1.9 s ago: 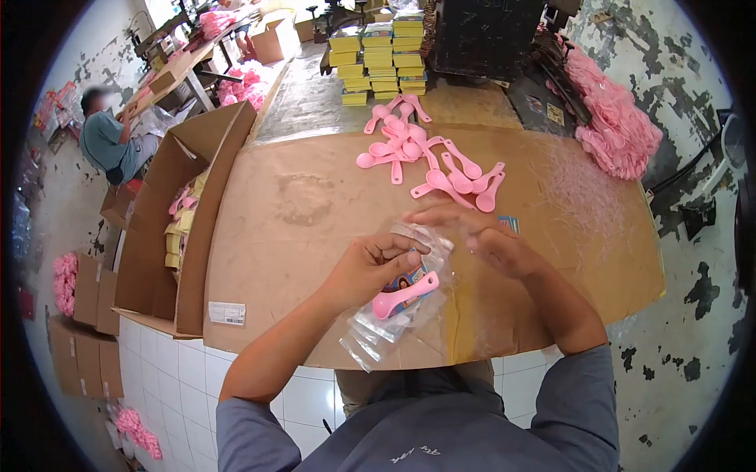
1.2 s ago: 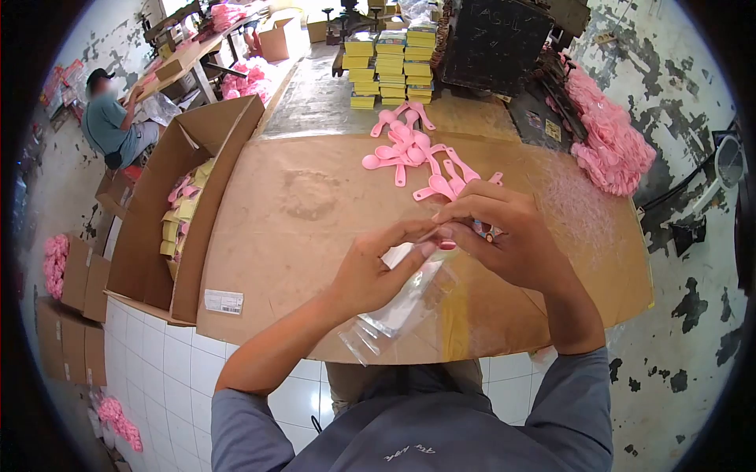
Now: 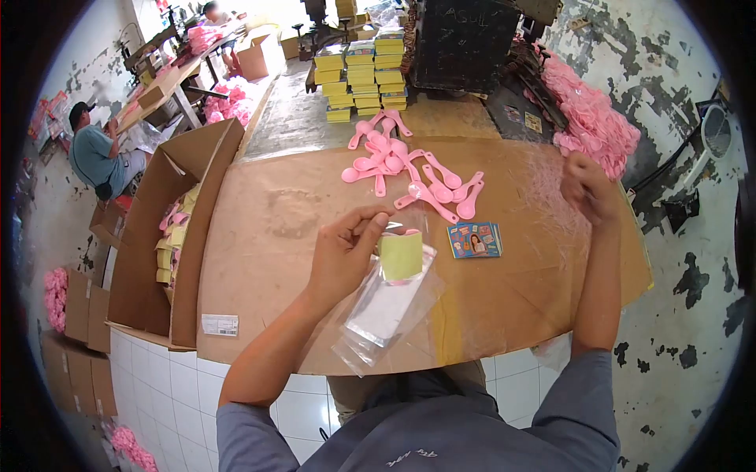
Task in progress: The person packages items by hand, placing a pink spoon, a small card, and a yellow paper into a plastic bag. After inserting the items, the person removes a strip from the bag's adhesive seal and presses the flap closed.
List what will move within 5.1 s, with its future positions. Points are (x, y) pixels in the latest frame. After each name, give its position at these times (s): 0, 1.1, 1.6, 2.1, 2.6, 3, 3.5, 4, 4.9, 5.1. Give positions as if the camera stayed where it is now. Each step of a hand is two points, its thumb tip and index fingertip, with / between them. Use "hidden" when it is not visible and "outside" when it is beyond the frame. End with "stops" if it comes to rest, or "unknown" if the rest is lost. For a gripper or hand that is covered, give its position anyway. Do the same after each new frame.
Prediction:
clear plastic bag: (402, 245) (412, 250) (407, 249) (412, 257) (411, 261) (410, 260) (406, 253) (231, 152) hidden hidden
blue card with yellow back: (400, 255) (412, 259) (407, 256) (411, 259) (410, 262) (410, 261) (406, 253) (229, 152) hidden hidden
pink plastic spoon: (399, 281) hidden (404, 285) (406, 288) (407, 293) (408, 292) (408, 285) (265, 138) hidden hidden
blue card with yellow back: (474, 241) (474, 241) (474, 241) (474, 241) (474, 241) (474, 241) (474, 241) (474, 241) (474, 228) (472, 221)
left hand: (383, 219)/(391, 212) (391, 238)/(393, 228) (385, 234)/(387, 227) (378, 245)/(387, 233) (385, 242)/(389, 236) (386, 240)/(388, 232) (382, 229)/(383, 217) (223, 183)/(236, 169) (394, 269)/(384, 261) (390, 264)/(388, 245)
right hand: (560, 177)/(553, 170) (426, 234)/(420, 228) (430, 231)/(421, 223) (429, 235)/(421, 232) (428, 239)/(421, 234) (427, 240)/(423, 231) (424, 257)/(413, 212) (472, 208)/(465, 187) (487, 225)/(485, 216) (488, 221)/(487, 214)

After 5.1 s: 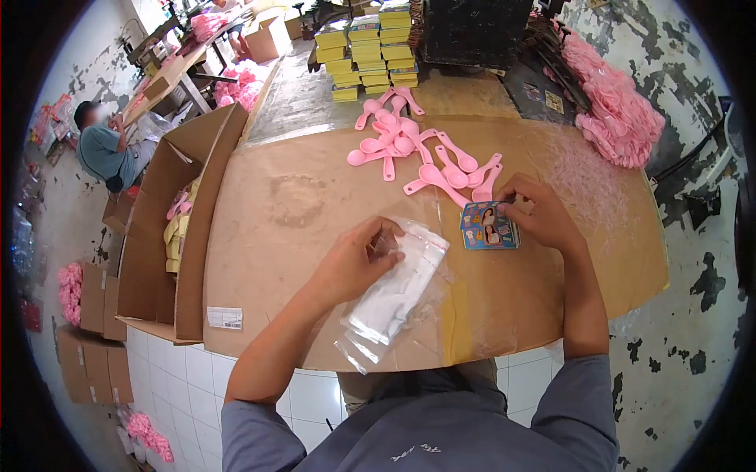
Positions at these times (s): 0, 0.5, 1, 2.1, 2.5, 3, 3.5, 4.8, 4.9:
clear plastic bag: (396, 283) (392, 281) (400, 279) (397, 271) (392, 270) (401, 277) (402, 290) (407, 264) (404, 267)
blue card with yellow back: (487, 219) (437, 283) (447, 224) (388, 274) (374, 275) (384, 299) (390, 315) (356, 315) (349, 322)
pink plastic spoon: (450, 169) (450, 169) (450, 169) (450, 169) (433, 221) (423, 260) (398, 286) (398, 294) (398, 294)
left hand: (397, 257)/(395, 236) (391, 235)/(378, 184) (409, 256)/(398, 203) (403, 244)/(399, 212) (400, 241)/(399, 213) (413, 259)/(418, 250) (413, 252)/(420, 248) (402, 251)/(414, 236) (403, 251)/(417, 238)
right hand: (506, 211)/(505, 202) (449, 268)/(438, 261) (465, 220)/(461, 207) (456, 201)/(458, 187) (458, 212)/(447, 208) (433, 231)/(419, 220) (412, 264)/(385, 240) (419, 239)/(415, 229) (419, 238)/(413, 228)

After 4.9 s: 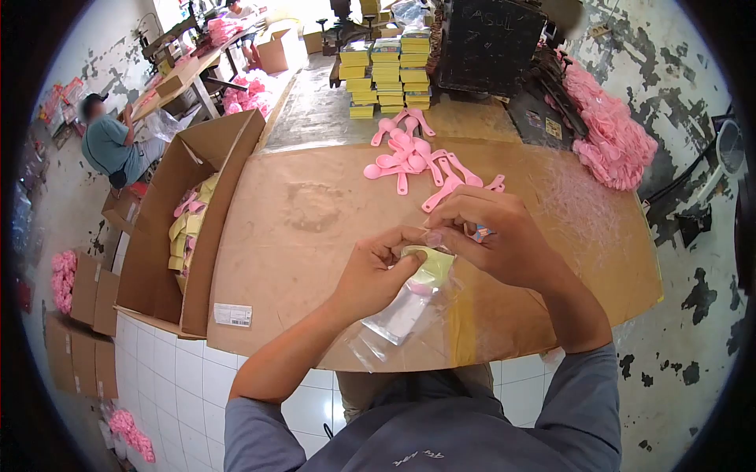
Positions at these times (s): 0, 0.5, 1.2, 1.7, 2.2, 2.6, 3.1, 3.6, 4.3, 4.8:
clear plastic bag: (428, 262) (424, 274) (420, 263) (423, 266) (432, 255) (438, 254) (437, 263) (435, 261) (424, 236) hidden
blue card with yellow back: (428, 267) (423, 285) (419, 273) (422, 274) (432, 264) (437, 261) (436, 264) (435, 262) (421, 234) hidden
pink plastic spoon: (419, 288) (440, 265) (427, 290) (420, 305) (445, 234) (450, 231) (449, 231) (448, 231) (435, 273) hidden
left hand: (423, 251)/(435, 242) (426, 243)/(438, 225) (414, 234)/(421, 224) (411, 225)/(420, 235) (414, 233)/(422, 232) (413, 238)/(418, 229) (411, 247)/(418, 236) (413, 239)/(414, 228) (408, 239)/(409, 227) (395, 247)/(387, 229)
right hand: (441, 237)/(437, 228) (445, 226)/(443, 213) (545, 202)/(545, 207) (542, 195)/(539, 172) (448, 243)/(441, 232) (460, 234)/(452, 230) (463, 239)/(455, 236) (456, 247)/(448, 222) (466, 234)/(457, 206) (508, 231)/(503, 211)

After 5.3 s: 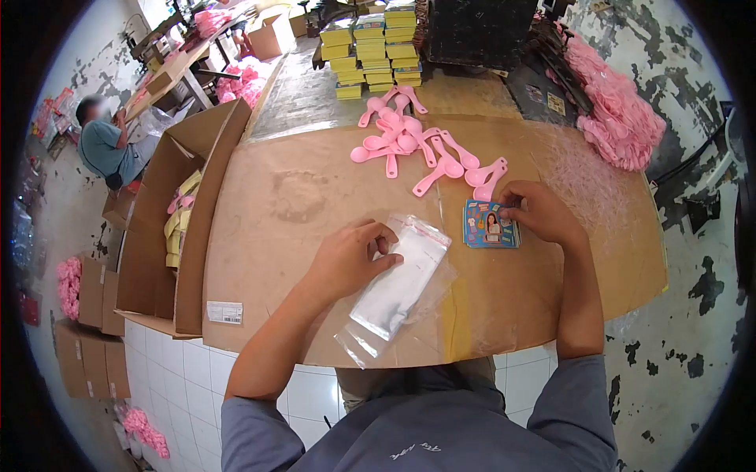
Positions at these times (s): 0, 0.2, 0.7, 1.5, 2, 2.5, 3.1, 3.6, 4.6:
clear plastic bag: (400, 281) (400, 280) (402, 276) (403, 273) (411, 265) (399, 265) (406, 272) (406, 283) (400, 280)
blue card with yellow back: (490, 223) (487, 220) (465, 217) (456, 219) (426, 243) (396, 261) (401, 277) (401, 295) hidden
pink plastic spoon: (487, 188) (487, 188) (487, 188) (487, 188) (487, 188) (486, 192) (445, 235) (420, 266) (382, 333)
left hand: (399, 261)/(389, 242) (394, 246)/(381, 232) (396, 231)/(390, 208) (410, 247)/(402, 210) (415, 253)/(411, 216) (408, 241)/(407, 215) (417, 255)/(422, 231) (421, 259)/(426, 251) (420, 284)/(431, 231)
right hand: (505, 219)/(503, 207) (505, 214)/(504, 203) (474, 210)/(471, 201) (468, 212)/(466, 199) (444, 228)/(442, 212) (500, 193)/(492, 181) (462, 228)/(445, 210) (445, 255)/(416, 229) (450, 243)/(444, 231)

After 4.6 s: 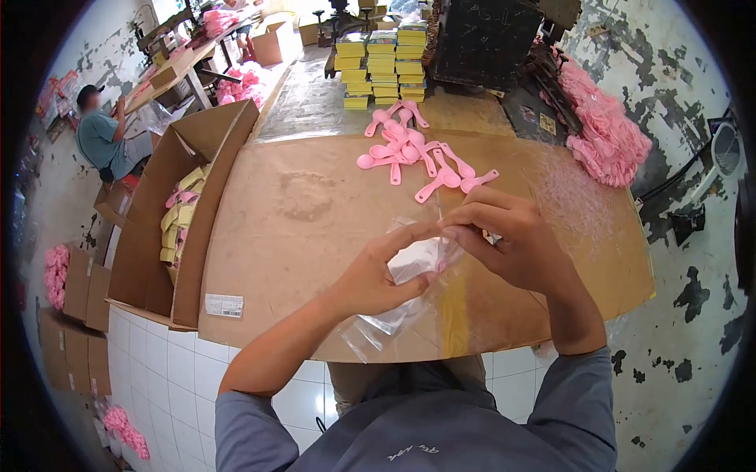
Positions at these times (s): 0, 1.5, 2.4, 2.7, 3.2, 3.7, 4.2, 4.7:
clear plastic bag: (425, 255) (420, 249) (427, 247) (428, 249) (428, 251) (427, 251) (402, 246) (375, 235)
blue card with yellow back: hidden (419, 259) (426, 255) (428, 255) (427, 254) (427, 253) (401, 249) (375, 238)
pink plastic spoon: (438, 269) (423, 227) hidden hidden hidden hidden hidden hidden
left hand: (427, 276)/(438, 228) (409, 226)/(411, 199) (416, 232)/(419, 217) (415, 233)/(422, 230) (414, 234)/(421, 228) (414, 234)/(421, 228) (410, 242)/(419, 233) (409, 236)/(414, 229)
right hand: (459, 234)/(454, 223) (583, 193)/(579, 169) (441, 250)/(432, 225) (442, 247)/(433, 227) (448, 237)/(441, 228) (450, 235)/(443, 225) (448, 239)/(444, 231) (449, 239)/(446, 233)

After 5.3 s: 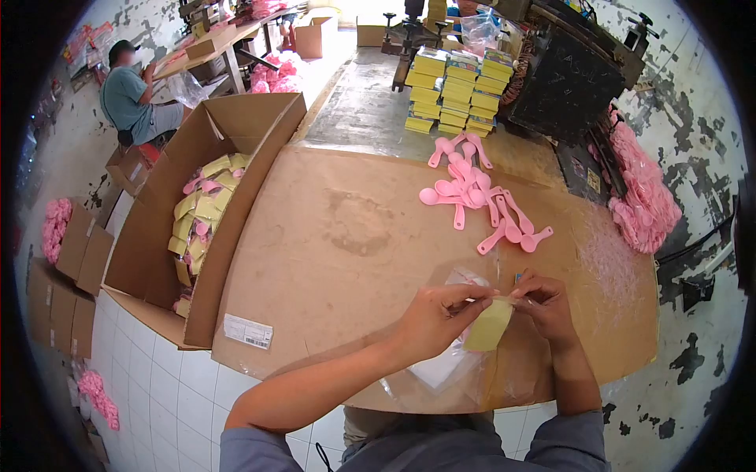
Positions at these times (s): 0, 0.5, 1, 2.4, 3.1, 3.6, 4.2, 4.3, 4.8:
clear plastic bag: (488, 321) (496, 326) (503, 327) (498, 319) (256, 218) hidden hidden hidden hidden
blue card with yellow back: (488, 324) (496, 328) (502, 331) (497, 320) (256, 218) hidden hidden hidden hidden
clear plastic bag: hidden hidden hidden (499, 360) (499, 360) (502, 340) stops
blue card with yellow back: (582, 309) (582, 309) (582, 309) (582, 309) (555, 304) (562, 285) (558, 284) (554, 287) (534, 315)
left hand: (483, 303)/(489, 294) (484, 309)/(489, 298) (480, 305)/(490, 297) (476, 288)/(482, 276) (455, 297)/(450, 276) (471, 316)/(468, 308) (481, 296)/(473, 258) (482, 296)/(474, 258) (485, 315)/(491, 278)
right hand: (513, 303)/(513, 296) (516, 302)/(512, 296) (516, 300)/(511, 296) (500, 324)/(498, 279) (550, 302)/(550, 279) (554, 281)/(556, 270) (540, 284)/(542, 262) (538, 288)/(540, 263) (517, 302)/(513, 286)

